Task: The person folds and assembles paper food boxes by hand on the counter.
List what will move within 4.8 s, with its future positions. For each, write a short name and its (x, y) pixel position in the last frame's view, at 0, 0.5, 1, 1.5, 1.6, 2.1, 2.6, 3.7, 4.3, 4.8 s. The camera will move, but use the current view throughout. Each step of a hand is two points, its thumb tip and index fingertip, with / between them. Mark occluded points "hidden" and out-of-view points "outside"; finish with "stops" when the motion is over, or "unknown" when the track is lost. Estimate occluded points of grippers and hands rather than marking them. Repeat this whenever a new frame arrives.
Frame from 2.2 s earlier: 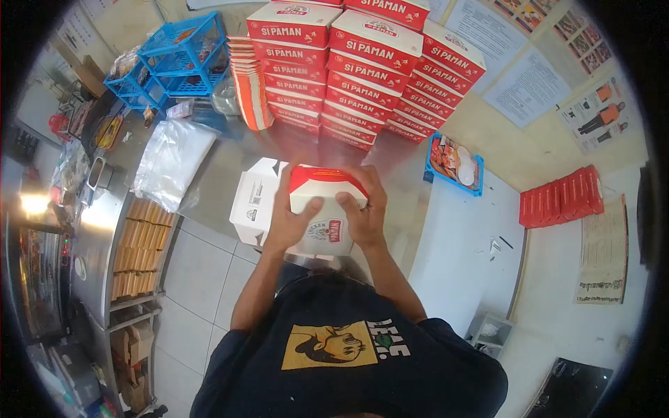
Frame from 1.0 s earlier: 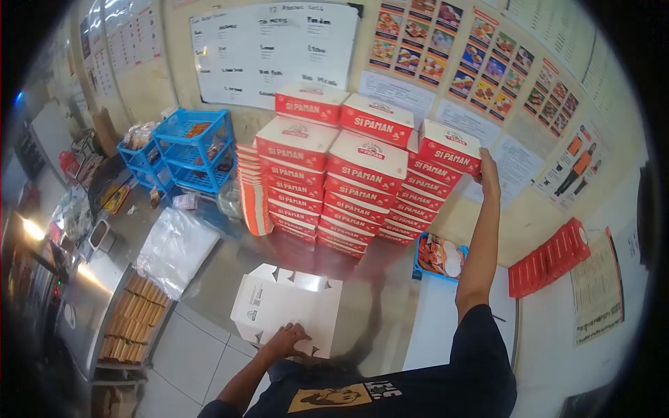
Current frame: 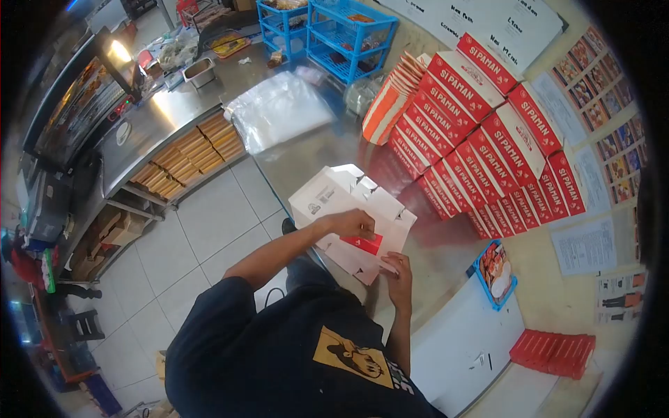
red and white paper food box: (353, 222) (354, 221) (363, 222) (381, 225) (384, 227) (377, 226) (367, 226) (372, 233) (369, 230) (390, 222)
left hand: (373, 239)/(365, 236) (379, 238)/(374, 242) (346, 221)/(350, 210) (372, 237)/(379, 232) (372, 244)/(381, 238) (355, 251)/(354, 233) (385, 203)/(385, 205) (401, 220)/(400, 228) (404, 234)/(400, 235) (394, 248)/(391, 247)
right hand: (382, 267)/(384, 257) (384, 250)/(387, 251) (391, 246)/(394, 247) (382, 256)/(384, 260) (380, 257)/(383, 261) (402, 235)/(411, 232) (406, 243)/(408, 231) (404, 242)/(402, 241) (411, 240)/(405, 238) (414, 242)/(414, 247)

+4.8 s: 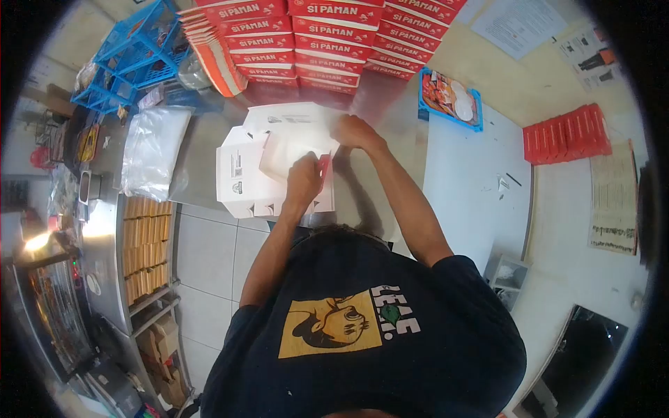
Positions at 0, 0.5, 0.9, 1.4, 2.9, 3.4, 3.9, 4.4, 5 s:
red and white paper food box: (297, 144) (297, 146) (291, 169) (293, 166) (286, 159) (284, 154) (286, 137) (297, 128) (292, 162)
left hand: (319, 163)/(316, 165) (311, 167)/(308, 167) (318, 162)/(315, 164) (277, 152)/(278, 161) (259, 166)/(254, 155) (252, 164)/(245, 154) (260, 158)/(235, 134) (265, 149)/(232, 129) (312, 182)/(287, 123)
right hand: (337, 139)/(342, 143) (340, 141)/(341, 148) (326, 156)/(327, 163) (307, 149)/(315, 147) (316, 155)/(316, 146) (314, 150)/(320, 139) (324, 141)/(327, 118) (343, 131)/(333, 118) (307, 160)/(303, 127)

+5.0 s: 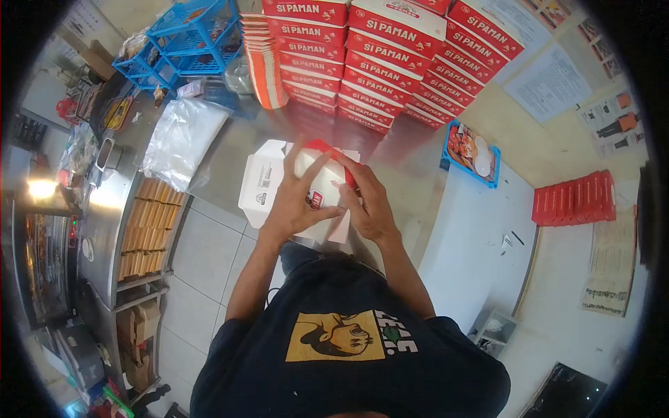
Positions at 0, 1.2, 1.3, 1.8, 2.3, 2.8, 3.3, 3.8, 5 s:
red and white paper food box: (324, 188) outside stops
red and white paper food box: (267, 188) (267, 188) (267, 188) (296, 188) (293, 187) (298, 190) (290, 192) (288, 192) (300, 177)
left hand: (339, 210)/(330, 152) (285, 4)/outside (287, 2)/outside (335, 239)/(340, 211) (322, 224)/(327, 221) (324, 204)/(319, 202) (330, 194)/(328, 197) (327, 193)/(323, 199) (306, 232)/(288, 211)
right hand: (341, 189)/(343, 159) outside outside outside (325, 84)/(342, 57) (350, 204)/(348, 200) (336, 204)/(339, 201) (332, 202)/(335, 196) (334, 177)/(354, 163)

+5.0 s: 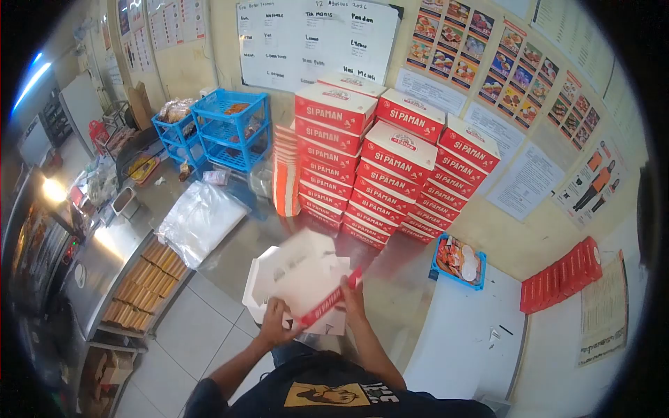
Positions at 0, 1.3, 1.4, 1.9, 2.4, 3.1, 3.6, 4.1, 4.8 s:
red and white paper food box: (308, 280) (291, 290) (284, 295) (286, 290) (292, 288) (303, 297) (303, 294) (309, 298) (311, 286)
left hand: (306, 327)/(293, 307) (298, 278)/(301, 281) (291, 264)/(302, 269) (308, 270)/(311, 272) (333, 288)/(327, 285) (337, 302)/(335, 303) (295, 257)/(292, 259) (295, 279)/(287, 277) (291, 284)/(285, 274)
right hand: (335, 283)/(353, 274) (323, 279)/(320, 262) (321, 286)/(310, 271) (330, 293)/(331, 283) (326, 281)/(331, 276) (334, 295)/(334, 308) (310, 278)/(314, 269) (312, 285)/(322, 278) (338, 283)/(337, 281)

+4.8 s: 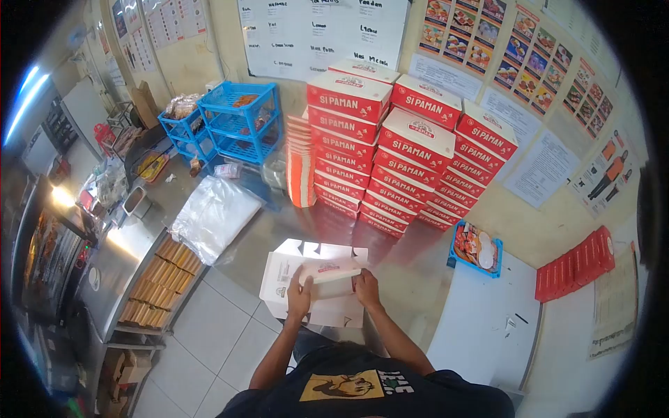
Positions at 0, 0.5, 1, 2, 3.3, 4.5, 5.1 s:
red and white paper food box: (330, 279) (328, 273) (343, 260) (341, 290) (357, 329) (370, 294) (432, 122)
red and white paper food box: (319, 303) (319, 303) (319, 303) (319, 303) (319, 303) (319, 303) (318, 282)
left hand: (310, 278)/(303, 267) (306, 277)/(293, 264) (311, 273)/(295, 250) (351, 302)/(346, 258) (356, 318)/(360, 283) (352, 261)/(344, 236) (343, 330)/(348, 311)
right hand: (357, 274)/(357, 272) (351, 275)/(356, 264) (367, 269)/(365, 257) (362, 292)/(359, 262) (347, 309)/(360, 262) (389, 273)/(393, 243) (459, 130)/(476, 145)

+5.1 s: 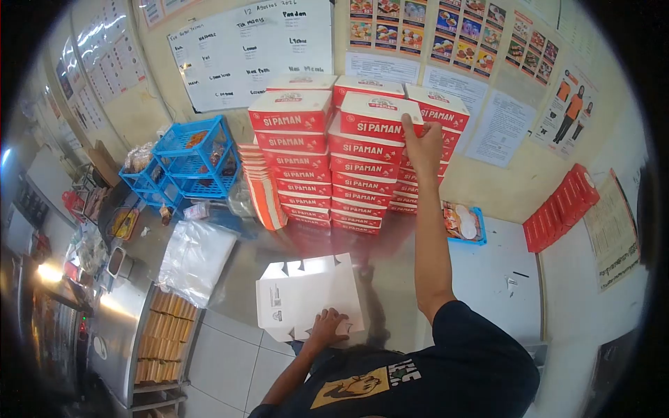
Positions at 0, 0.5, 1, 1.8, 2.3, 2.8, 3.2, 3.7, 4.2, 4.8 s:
red and white paper food box: (309, 298) (308, 299) (303, 299) (298, 310) (304, 300) (310, 284) (297, 304) (301, 299) (305, 298) (330, 280)
left hand: (348, 337)/(347, 318) (334, 334)/(335, 322) (322, 311)/(318, 312) (333, 303)/(332, 310) (299, 310)/(298, 305) (329, 329)/(314, 316) (314, 297)/(309, 292) (321, 286)/(327, 288) (330, 288)/(334, 292) (342, 307)/(339, 307)
right hand: (404, 117)/(425, 126) (368, 241)/(376, 235) (360, 319)/(357, 316) (337, 312)/(340, 309) (342, 302)/(349, 301) (331, 294)/(334, 284) (345, 295)/(338, 283) (339, 303)/(336, 290) (341, 301)/(342, 286) (355, 280)/(362, 286)

